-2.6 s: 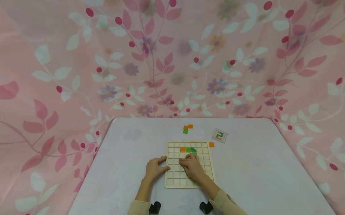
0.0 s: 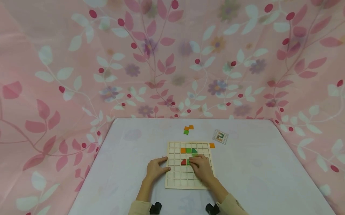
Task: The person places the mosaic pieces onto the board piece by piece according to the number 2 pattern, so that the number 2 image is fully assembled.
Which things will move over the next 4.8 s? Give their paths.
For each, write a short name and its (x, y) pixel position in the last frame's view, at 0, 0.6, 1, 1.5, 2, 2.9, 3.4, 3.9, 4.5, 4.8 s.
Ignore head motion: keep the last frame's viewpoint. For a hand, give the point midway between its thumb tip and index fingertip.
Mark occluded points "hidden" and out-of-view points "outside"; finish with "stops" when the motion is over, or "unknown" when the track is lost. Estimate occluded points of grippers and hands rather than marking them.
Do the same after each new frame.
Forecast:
green square tile: (186, 132) (186, 132) (186, 132) (186, 132) (186, 132) (186, 132) (186, 132) (186, 136) (187, 142) (185, 157)
right hand: (188, 162) (216, 151) (213, 147) (212, 148) (214, 152) (190, 135) (186, 134) (186, 137) (185, 143) (184, 159)

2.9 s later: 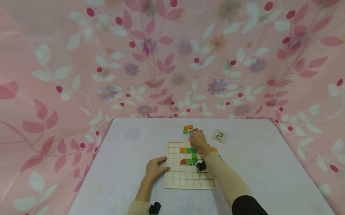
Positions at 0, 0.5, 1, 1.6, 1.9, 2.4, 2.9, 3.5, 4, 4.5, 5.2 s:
green square tile: (185, 132) (185, 132) (186, 136) (186, 142) (184, 157) (183, 163) (183, 166) stops
right hand: (189, 135) (185, 134) (185, 137) (185, 143) (183, 159) (180, 164) (179, 167) (179, 168) (179, 169) (179, 166) (182, 166)

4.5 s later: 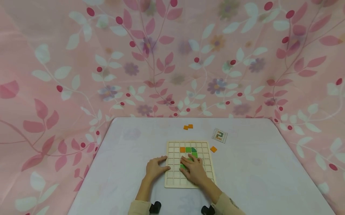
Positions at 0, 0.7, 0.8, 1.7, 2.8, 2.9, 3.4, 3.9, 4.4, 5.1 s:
orange square tile: (213, 149) (213, 149) (213, 149) (213, 149) (215, 149) (215, 150) (212, 153) (187, 167) (184, 170) (184, 174)
right hand: (179, 165) (182, 165) (182, 165) (216, 149) (216, 151) (216, 152) (212, 156) (186, 169) (180, 169) (181, 174)

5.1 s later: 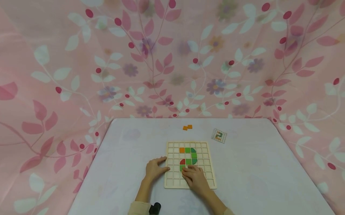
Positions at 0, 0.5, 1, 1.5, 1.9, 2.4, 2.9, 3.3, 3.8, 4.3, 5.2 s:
right hand: (181, 175) (181, 175) (180, 177) (180, 176) (181, 177) (177, 176) (177, 176) (185, 148) (180, 134) (181, 132) (182, 136)

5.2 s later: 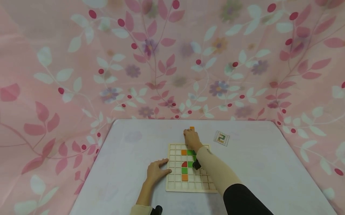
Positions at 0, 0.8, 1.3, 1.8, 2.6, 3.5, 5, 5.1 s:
orange square tile: (187, 131) (189, 144) (193, 169) (192, 176) hidden hidden (191, 178) (191, 178)
right hand: (184, 137) (186, 145) (190, 171) (189, 176) (184, 179) (183, 178) (188, 181) (188, 180)

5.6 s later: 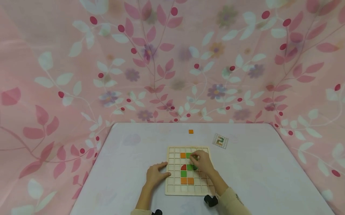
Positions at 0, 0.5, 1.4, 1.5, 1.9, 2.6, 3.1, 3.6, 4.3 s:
orange square tile: (191, 131) (191, 131) (193, 132) (193, 132) (193, 133) (196, 138) (199, 140) (199, 171) (196, 180)
right hand: (189, 158) (190, 136) (188, 137) (190, 137) (188, 137) (195, 142) (197, 142) (196, 172) (189, 179)

